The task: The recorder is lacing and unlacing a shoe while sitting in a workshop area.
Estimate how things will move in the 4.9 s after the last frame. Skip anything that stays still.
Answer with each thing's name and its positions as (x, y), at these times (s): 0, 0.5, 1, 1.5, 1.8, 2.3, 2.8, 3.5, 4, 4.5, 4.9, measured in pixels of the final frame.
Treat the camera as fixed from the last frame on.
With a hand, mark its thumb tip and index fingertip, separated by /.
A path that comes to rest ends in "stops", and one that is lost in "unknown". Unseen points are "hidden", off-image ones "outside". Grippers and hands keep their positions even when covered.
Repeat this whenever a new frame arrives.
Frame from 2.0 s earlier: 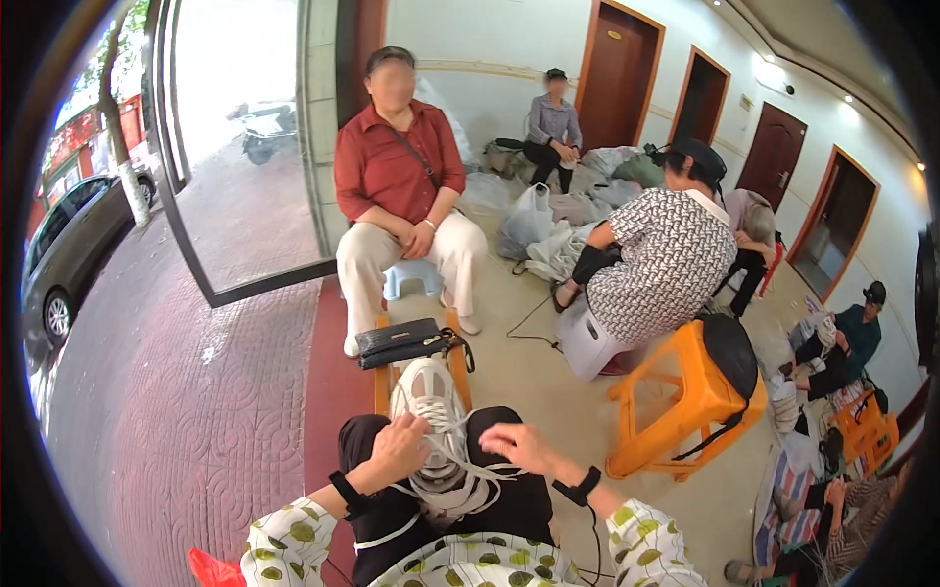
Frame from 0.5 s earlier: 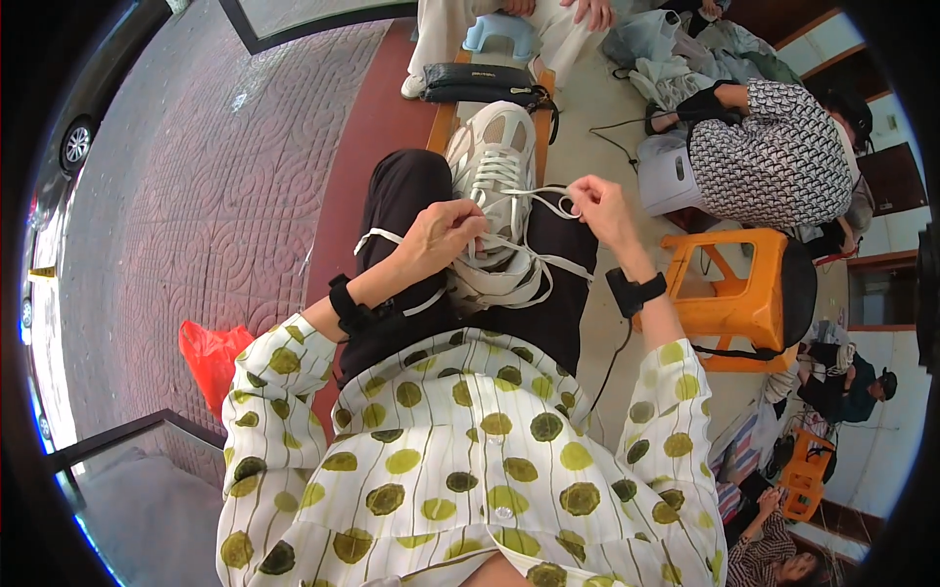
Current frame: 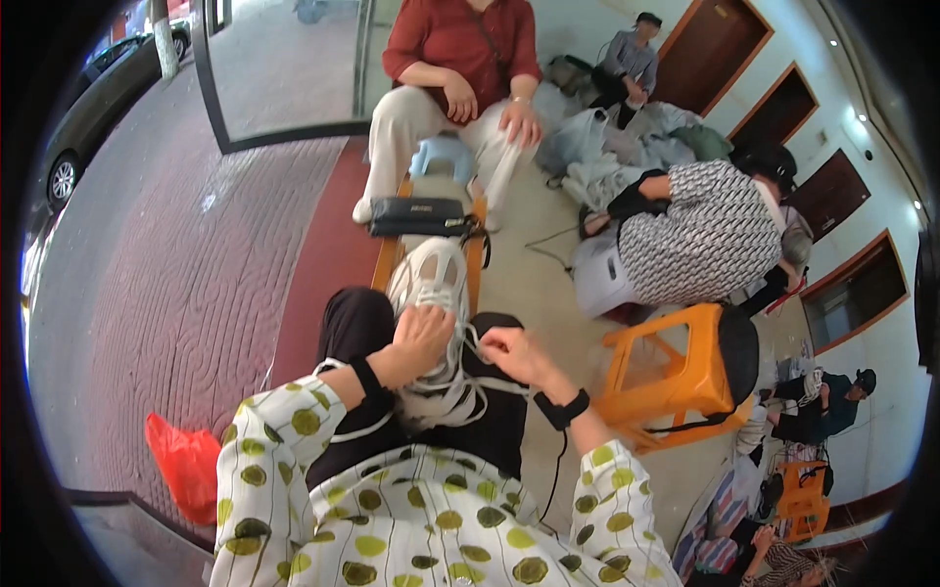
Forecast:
white shoelace: (448, 320) (443, 318) (421, 334) (427, 336) (432, 335) (432, 331) (428, 336) (438, 330) (425, 333) (429, 321) (445, 315)
left hand: (437, 334)/(444, 321) (417, 373)/(414, 373) (308, 394)/(307, 393) (345, 388)/(348, 378) (354, 395)/(357, 387) (376, 416)/(364, 397) (371, 418)/(362, 412) (357, 388)/(351, 391) (369, 373)/(376, 365) (308, 296)/(305, 297) (347, 339)/(357, 322)
right hand: (484, 347)/(485, 345) (486, 312)/(489, 314) (465, 313)/(471, 312) (469, 326)/(463, 318) (470, 329)/(468, 324) (470, 312)/(468, 309) (457, 332)/(460, 333) (466, 325)/(467, 325) (467, 324)/(462, 320) (467, 331)/(467, 325) (455, 339)/(464, 334)

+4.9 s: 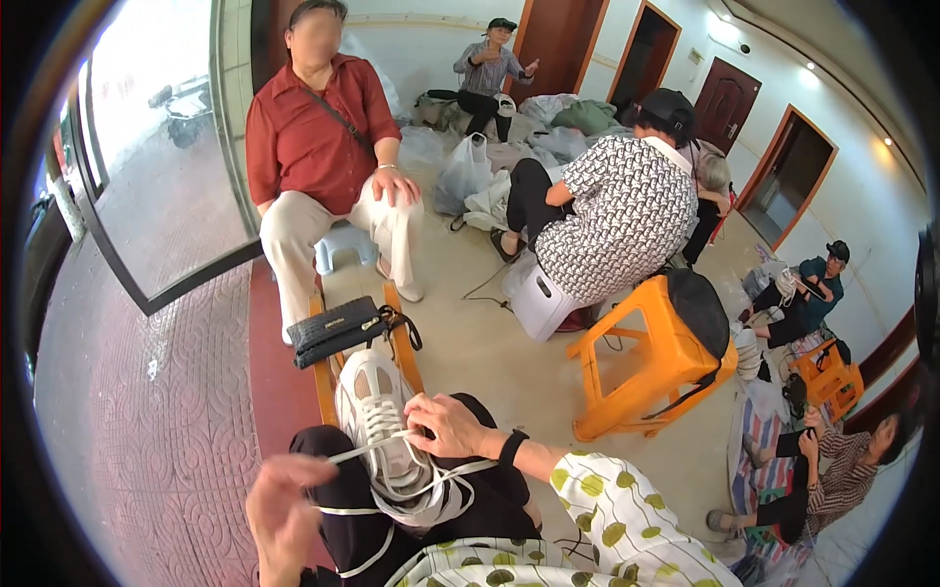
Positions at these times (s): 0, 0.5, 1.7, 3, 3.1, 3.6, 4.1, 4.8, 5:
right hand: (405, 443)/(411, 435) (405, 437)/(415, 430) (408, 431)/(417, 427) (406, 433)/(415, 429) (406, 438)/(414, 434) (402, 419)/(408, 415) (415, 422)/(417, 418) (398, 496)/(394, 495) (402, 474)/(394, 478)

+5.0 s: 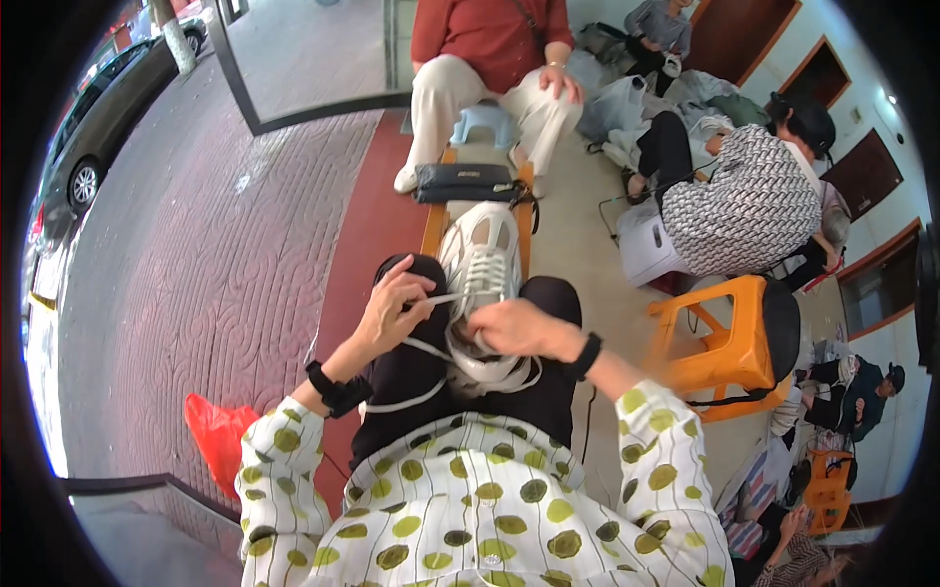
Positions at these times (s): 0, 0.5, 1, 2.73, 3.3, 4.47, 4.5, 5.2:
left hand: (428, 304)/(421, 312) (443, 308)/(438, 287) (450, 296)/(448, 286) (437, 285)/(436, 277) (442, 292)/(440, 287) (450, 302)/(442, 297) (449, 302)/(442, 296) (389, 293)/(404, 289)
right hand: (488, 332)/(476, 333) (613, 344)/(603, 341) (825, 555)/outside outside (700, 570)/outside (507, 303)/(512, 299) (506, 305)/(511, 301) (583, 308)/(581, 303)

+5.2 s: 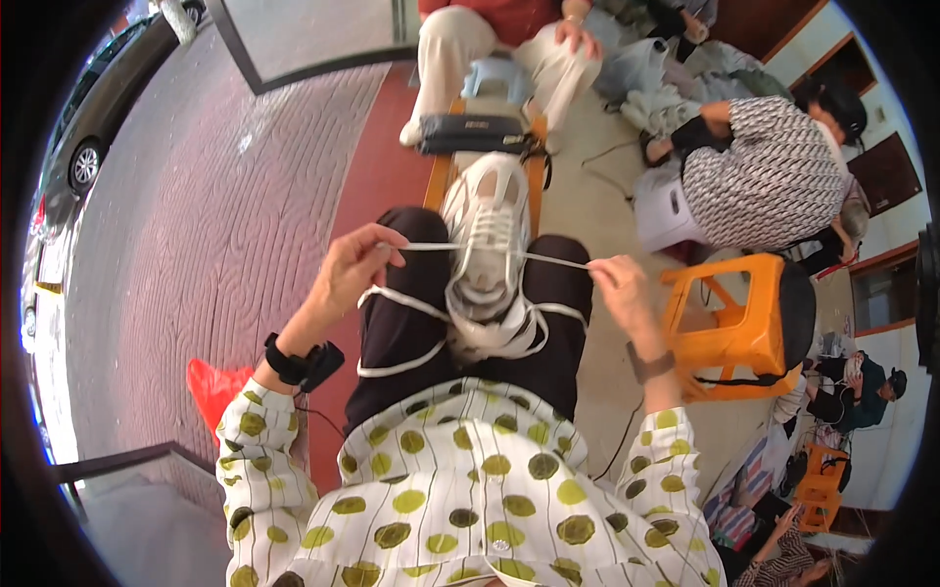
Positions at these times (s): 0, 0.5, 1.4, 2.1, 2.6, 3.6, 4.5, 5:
left hand: (385, 251)/(402, 246) (427, 251)/(430, 242) (444, 247)/(444, 241) (267, 276)/(267, 280) (249, 316)/(251, 305) (445, 257)/(445, 251) (458, 239)/(455, 238) (465, 249)/(460, 240)
right hand: (593, 273)/(591, 268) (539, 258)/(539, 249) (512, 267)/(518, 256) (667, 250)/(652, 245) (707, 326)/(705, 316) (524, 254)/(524, 253) (519, 259)/(521, 253) (518, 262)/(527, 249)

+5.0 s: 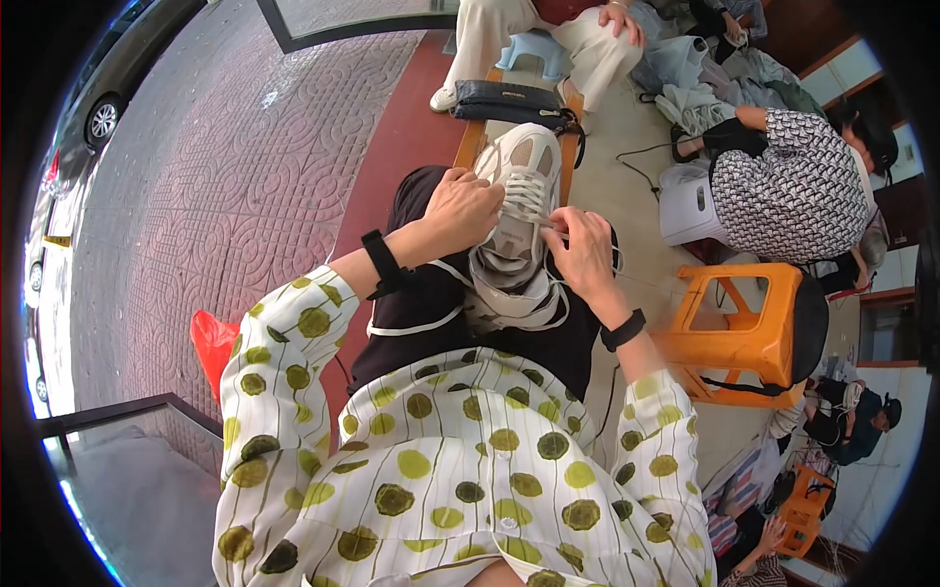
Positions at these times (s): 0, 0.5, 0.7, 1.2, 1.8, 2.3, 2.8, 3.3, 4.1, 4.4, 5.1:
left hand: (492, 216)/(487, 207) (488, 234)/(490, 210) (479, 233)/(489, 214) (483, 242)/(498, 219) (493, 234)/(500, 218) (521, 193)/(518, 190) (499, 200)/(498, 199) (502, 203)/(507, 193) (490, 223)/(503, 210) (479, 241)/(490, 235) (461, 249)/(464, 246)
right hand: (545, 236)/(555, 223) (530, 246)/(546, 234) (535, 243)/(542, 230) (530, 250)/(527, 230) (536, 239)/(531, 226) (535, 209)/(542, 202) (542, 256)/(537, 251) (557, 239)/(553, 235) (547, 246)/(547, 241) stops

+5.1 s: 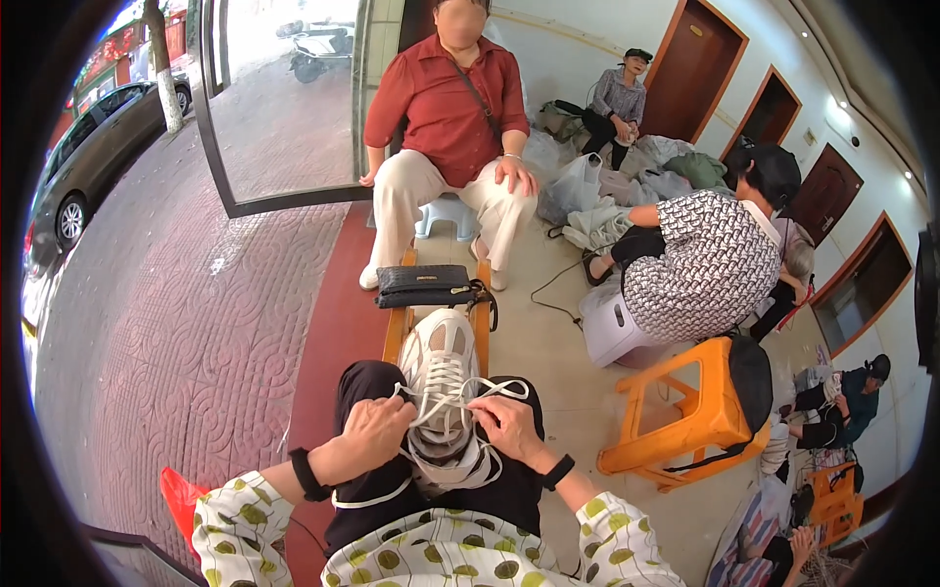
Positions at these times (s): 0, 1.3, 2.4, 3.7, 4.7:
white shoelace: (445, 396) (462, 396) (466, 402) (453, 399) (458, 402)
left hand: (401, 428)/(403, 424) (443, 388)/(444, 397) (450, 408)/(437, 421) (426, 386)/(429, 395) (426, 403)/(422, 375)
right hand: (478, 410)/(474, 407) (509, 410)/(501, 406) (510, 421)/(502, 420) (481, 424)/(485, 424) (523, 417)/(520, 415)

